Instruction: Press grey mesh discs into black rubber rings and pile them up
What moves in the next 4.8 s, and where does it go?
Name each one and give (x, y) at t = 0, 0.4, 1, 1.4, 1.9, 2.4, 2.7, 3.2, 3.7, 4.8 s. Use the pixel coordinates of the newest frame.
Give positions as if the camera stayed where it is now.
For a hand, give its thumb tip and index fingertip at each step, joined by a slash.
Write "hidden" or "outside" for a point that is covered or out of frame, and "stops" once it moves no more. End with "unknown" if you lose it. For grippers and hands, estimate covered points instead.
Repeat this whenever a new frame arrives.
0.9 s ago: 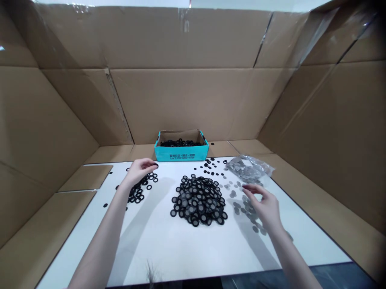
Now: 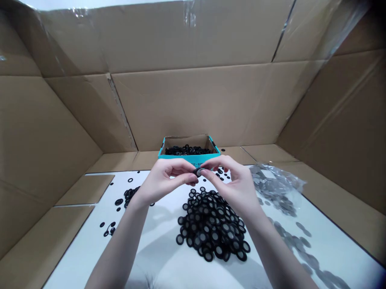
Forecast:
black rubber ring: (198, 172) (194, 174) (196, 176) (196, 182) (197, 177) (194, 178) (197, 175) (195, 178) (193, 178) (196, 174)
grey mesh disc: (198, 171) (194, 174) (196, 176) (196, 182) (197, 177) (194, 178) (197, 175) (195, 178) (193, 178) (196, 174)
left hand: (198, 177)/(199, 177) (195, 174)/(193, 175) (195, 177)/(193, 180) (196, 184)/(193, 186) (199, 179)/(196, 182) (195, 182)/(193, 184) (199, 179)/(197, 183) (196, 181)/(195, 183) (196, 183)/(194, 185) (197, 178)/(197, 182)
right hand: (202, 169)/(202, 170) (196, 172)/(197, 180) (200, 178)/(204, 188) (202, 184)/(207, 193) (199, 178)/(205, 186) (198, 179)/(204, 187) (201, 177)/(209, 186) (198, 177)/(201, 183) (198, 177)/(204, 186) (200, 175)/(204, 183)

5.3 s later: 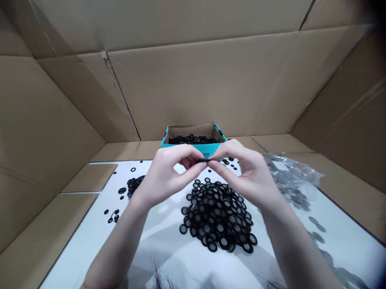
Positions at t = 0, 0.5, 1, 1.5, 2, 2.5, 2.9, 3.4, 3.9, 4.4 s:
left hand: (206, 166)/(204, 168) (211, 176)/(207, 165) (202, 166)/(204, 163) (208, 168)/(208, 157) (212, 176)/(212, 162) (208, 178)/(215, 163) (206, 166)/(211, 163) (202, 157)/(202, 165) (206, 160)/(200, 170) (204, 163)/(200, 170)
right hand: (209, 160)/(213, 169) (209, 157)/(209, 170) (205, 160)/(208, 167) (207, 157)/(208, 166) (205, 163)/(202, 166) (203, 166)/(205, 172) (204, 163)/(206, 171) (207, 158)/(211, 163) (209, 159)/(211, 164) (209, 164)/(212, 168)

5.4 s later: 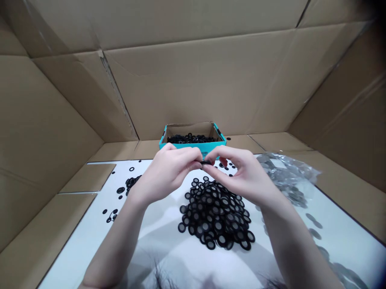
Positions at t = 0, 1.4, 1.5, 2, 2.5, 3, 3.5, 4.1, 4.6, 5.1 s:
black rubber ring: hidden hidden hidden (154, 172) (164, 160) (181, 158) (184, 156) (192, 154) (188, 160) (194, 155)
grey mesh disc: hidden hidden hidden (290, 216) (238, 176) (182, 157) (184, 156) (192, 153) (188, 160) (194, 155)
left hand: (198, 161)/(197, 170) (159, 172)/(158, 169) (159, 172)/(158, 170) (157, 172)/(156, 170) (166, 160)/(167, 159) (180, 161)/(182, 144) (187, 157)/(187, 140) (193, 154)/(189, 157) (190, 165)/(186, 168) (196, 158)/(194, 161)
right hand: (205, 165)/(208, 169) (248, 204)/(242, 188) (265, 210)/(260, 196) (292, 217)/(289, 215) (244, 181)/(242, 170) (189, 161)/(182, 146) (189, 158)/(189, 151) (195, 156)/(198, 162) (194, 160)/(195, 166) (199, 157)/(203, 163)

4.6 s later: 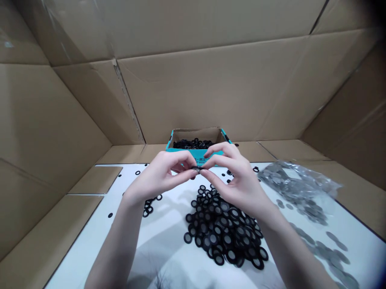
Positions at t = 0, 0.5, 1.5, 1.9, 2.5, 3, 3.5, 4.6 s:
black rubber ring: (198, 169) (204, 164) (201, 169) (200, 164) (202, 168) (203, 167) (206, 164) (208, 164)
grey mesh disc: (198, 169) (204, 164) (201, 169) (200, 164) (202, 168) (203, 167) (206, 164) (208, 164)
left hand: (200, 174)/(196, 177) (206, 167)/(204, 169) (203, 173)/(200, 177) (201, 166)/(201, 169) (202, 170)/(201, 174) (206, 171)/(204, 175) (209, 168)/(208, 169) (215, 177)/(212, 158)
right hand: (204, 168)/(205, 174) (209, 166)/(213, 172) (206, 169)/(211, 176) (204, 168)/(204, 171) (206, 169)/(207, 174) (211, 167)/(215, 174) (210, 164)/(212, 167) (210, 162)/(212, 169)

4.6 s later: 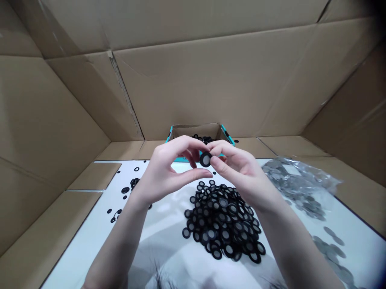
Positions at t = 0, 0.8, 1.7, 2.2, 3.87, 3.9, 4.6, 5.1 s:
black rubber ring: (206, 160) (207, 171) (204, 172) (203, 169) hidden hidden hidden hidden
grey mesh disc: (206, 160) (207, 171) (204, 172) (203, 169) hidden hidden hidden hidden
black rubber ring: hidden hidden hidden hidden hidden hidden (152, 170) (171, 161)
left hand: (213, 173)/(210, 153) (208, 175)/(216, 170) (202, 171)/(221, 169) (206, 176)/(217, 167) (158, 175)/(157, 172) (158, 175)/(157, 173) (155, 169)/(155, 167) (171, 161)/(173, 162)
right hand: (208, 158)/(210, 165) (204, 171)/(204, 176) (201, 170)/(203, 175) (200, 168)/(202, 173) (303, 245)/(318, 250) (304, 245)/(318, 250) unknown

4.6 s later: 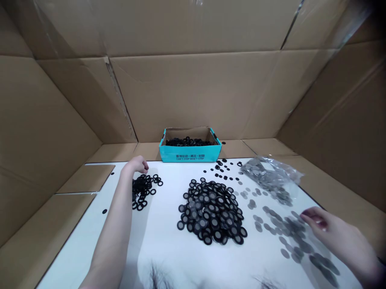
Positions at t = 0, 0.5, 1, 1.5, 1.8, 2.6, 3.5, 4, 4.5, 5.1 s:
black rubber ring: (147, 170) (167, 160) (187, 159) (195, 161) (197, 157) (199, 161) (196, 162) (198, 158) (195, 163) (194, 164)
grey mesh disc: hidden (258, 180) (191, 157) (196, 160) (197, 156) (199, 161) (196, 162) (198, 158) (195, 163) (194, 164)
left hand: (150, 169)/(149, 168) (166, 161)/(168, 162) (187, 162)/(185, 162) (195, 160)/(197, 161) (195, 155)/(196, 157) (195, 161)/(194, 166) (196, 165)/(194, 168) (198, 162)/(199, 165) (197, 166)/(196, 171) (196, 166)/(195, 170)

